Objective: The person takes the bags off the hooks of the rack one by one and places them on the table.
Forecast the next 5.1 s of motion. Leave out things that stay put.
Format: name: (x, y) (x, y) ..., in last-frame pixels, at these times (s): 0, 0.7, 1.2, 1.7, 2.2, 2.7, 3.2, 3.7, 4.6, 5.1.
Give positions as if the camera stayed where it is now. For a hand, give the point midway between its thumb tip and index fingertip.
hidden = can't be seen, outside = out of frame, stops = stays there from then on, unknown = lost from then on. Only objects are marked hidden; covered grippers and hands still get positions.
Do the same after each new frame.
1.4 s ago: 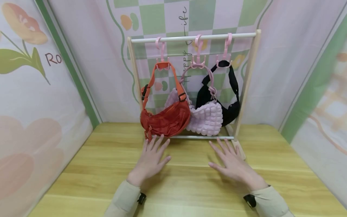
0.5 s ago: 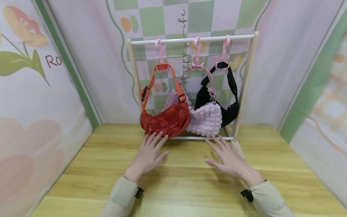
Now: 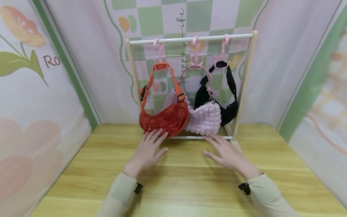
left hand: (174, 141) (173, 133) (172, 127) (169, 120) (167, 114) (167, 108) (167, 104) (167, 101) (167, 92) (165, 85)
right hand: (212, 144) (209, 137) (207, 131) (206, 125) (203, 118) (199, 112) (195, 107) (193, 103) (192, 93) (190, 90)

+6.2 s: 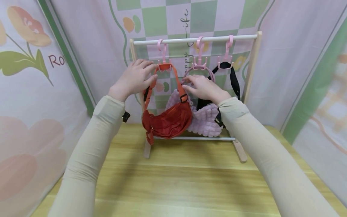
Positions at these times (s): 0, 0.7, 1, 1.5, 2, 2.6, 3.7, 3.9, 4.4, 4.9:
left hand: (165, 71) (162, 62) (162, 56) (164, 49) (165, 46) stops
right hand: (190, 84) (188, 81) (187, 81) (186, 80) (186, 80) (183, 80) (184, 81) (185, 81) (184, 81) (184, 78)

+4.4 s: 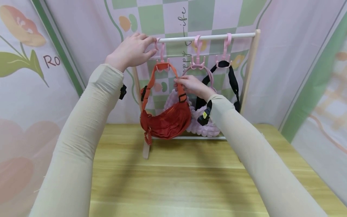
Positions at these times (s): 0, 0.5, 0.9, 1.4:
right hand: (182, 81) (182, 77) (183, 73) unknown

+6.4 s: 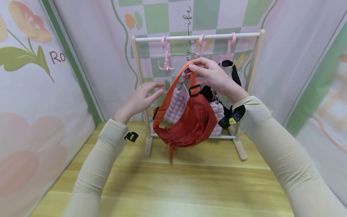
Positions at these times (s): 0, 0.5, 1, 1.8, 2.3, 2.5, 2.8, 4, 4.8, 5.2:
orange-red waist bag: (188, 126) (188, 127) (189, 128) (187, 132) (185, 134) (184, 135) (183, 135) (176, 139) (173, 142) (173, 142)
left hand: (172, 88) (175, 96) (179, 105) (175, 107) (170, 106) (168, 107) (165, 106) (156, 104) (156, 108) (155, 110)
right hand: (196, 66) (197, 67) (200, 68) (207, 73) (209, 78) (210, 80) (210, 84) (207, 97) (206, 105) (207, 107)

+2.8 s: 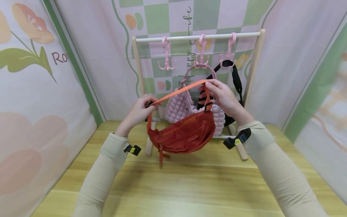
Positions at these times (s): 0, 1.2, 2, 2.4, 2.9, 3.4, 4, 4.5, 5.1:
orange-red waist bag: (184, 135) (176, 139) (174, 142) (173, 142) (174, 143) (173, 143) (171, 142) (170, 147) (169, 150)
left hand: (166, 106) (157, 104) (156, 108) (156, 110) (155, 114) (152, 115) (147, 116) (146, 117) (145, 121)
right hand: (210, 83) (207, 97) (206, 105) (208, 107) (210, 109) (211, 109) (213, 113) (211, 117) (208, 120)

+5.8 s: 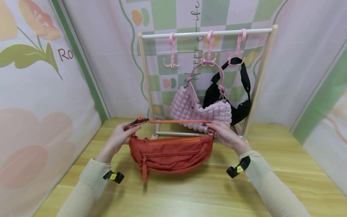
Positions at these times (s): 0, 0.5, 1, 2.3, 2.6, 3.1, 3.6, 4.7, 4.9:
orange-red waist bag: (171, 154) (166, 156) (161, 159) (151, 165) (150, 166) (149, 168) (148, 169) stops
left hand: (147, 127) (141, 130) (138, 132) (129, 136) (128, 136) (128, 138) (127, 139) stops
right hand: (213, 125) (208, 128) (202, 131) (191, 138) (190, 140) (189, 142) (187, 144) (186, 146) (186, 147)

